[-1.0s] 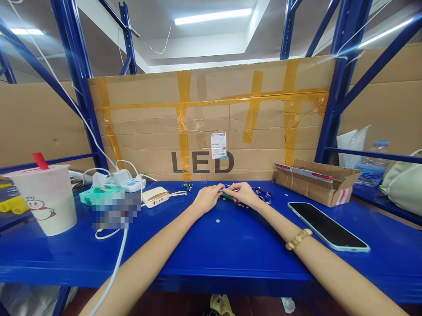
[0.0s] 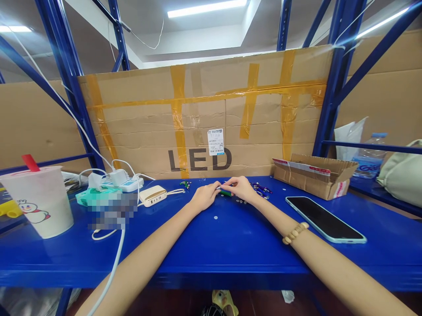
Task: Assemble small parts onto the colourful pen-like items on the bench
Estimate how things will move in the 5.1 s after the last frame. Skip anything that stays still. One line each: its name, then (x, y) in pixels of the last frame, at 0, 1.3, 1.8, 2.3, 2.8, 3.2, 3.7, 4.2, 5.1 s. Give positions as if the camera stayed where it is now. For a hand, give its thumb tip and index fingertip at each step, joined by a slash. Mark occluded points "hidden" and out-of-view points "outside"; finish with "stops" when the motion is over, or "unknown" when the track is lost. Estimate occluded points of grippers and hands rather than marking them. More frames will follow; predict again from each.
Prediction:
right hand: (221, 187)/(222, 188) (221, 189)/(224, 191) (220, 189)/(224, 192) (219, 189)/(223, 190) (220, 188)/(226, 192) (219, 184)/(229, 195) (219, 187)/(222, 189) stops

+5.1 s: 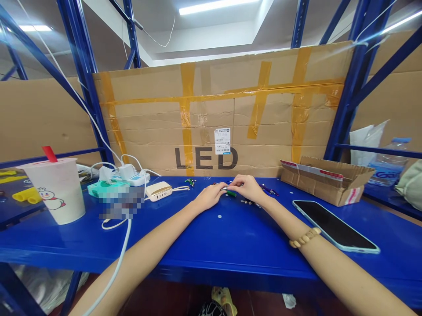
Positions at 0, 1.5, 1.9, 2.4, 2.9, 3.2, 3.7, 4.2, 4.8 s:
right hand: (227, 187)/(229, 189) (227, 184)/(226, 182) (228, 188)/(229, 187) (227, 183)/(229, 187) (226, 181)/(228, 189) (229, 179)/(230, 188) (228, 200)/(230, 199) (230, 195)/(228, 194) (232, 189)/(230, 182)

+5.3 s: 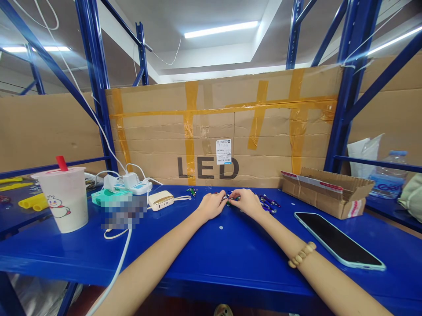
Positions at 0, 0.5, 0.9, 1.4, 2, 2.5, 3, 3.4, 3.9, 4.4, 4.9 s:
right hand: (231, 201)/(230, 199) (229, 197)/(233, 197) (229, 193)/(232, 195) (223, 196)/(227, 197) stops

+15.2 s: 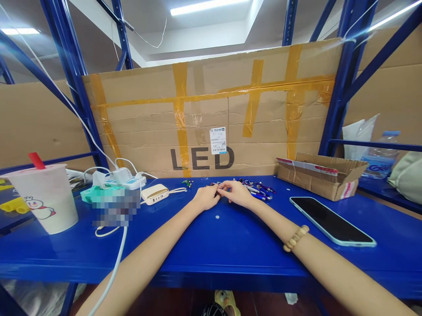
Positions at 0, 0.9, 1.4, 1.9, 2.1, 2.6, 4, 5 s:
left hand: (221, 194)/(220, 188) (219, 197)/(222, 197) (219, 196)/(223, 194) (218, 196)/(222, 195) (218, 196)/(221, 195) (218, 197)/(221, 196) (222, 190)/(221, 188) (222, 194)/(219, 194)
right hand: (219, 190)/(218, 192) (220, 196)/(218, 199) (220, 194)/(216, 195) (220, 195)/(218, 198) (219, 195)/(218, 198) (220, 196)/(218, 200) (220, 184)/(220, 182) (218, 192)/(219, 190)

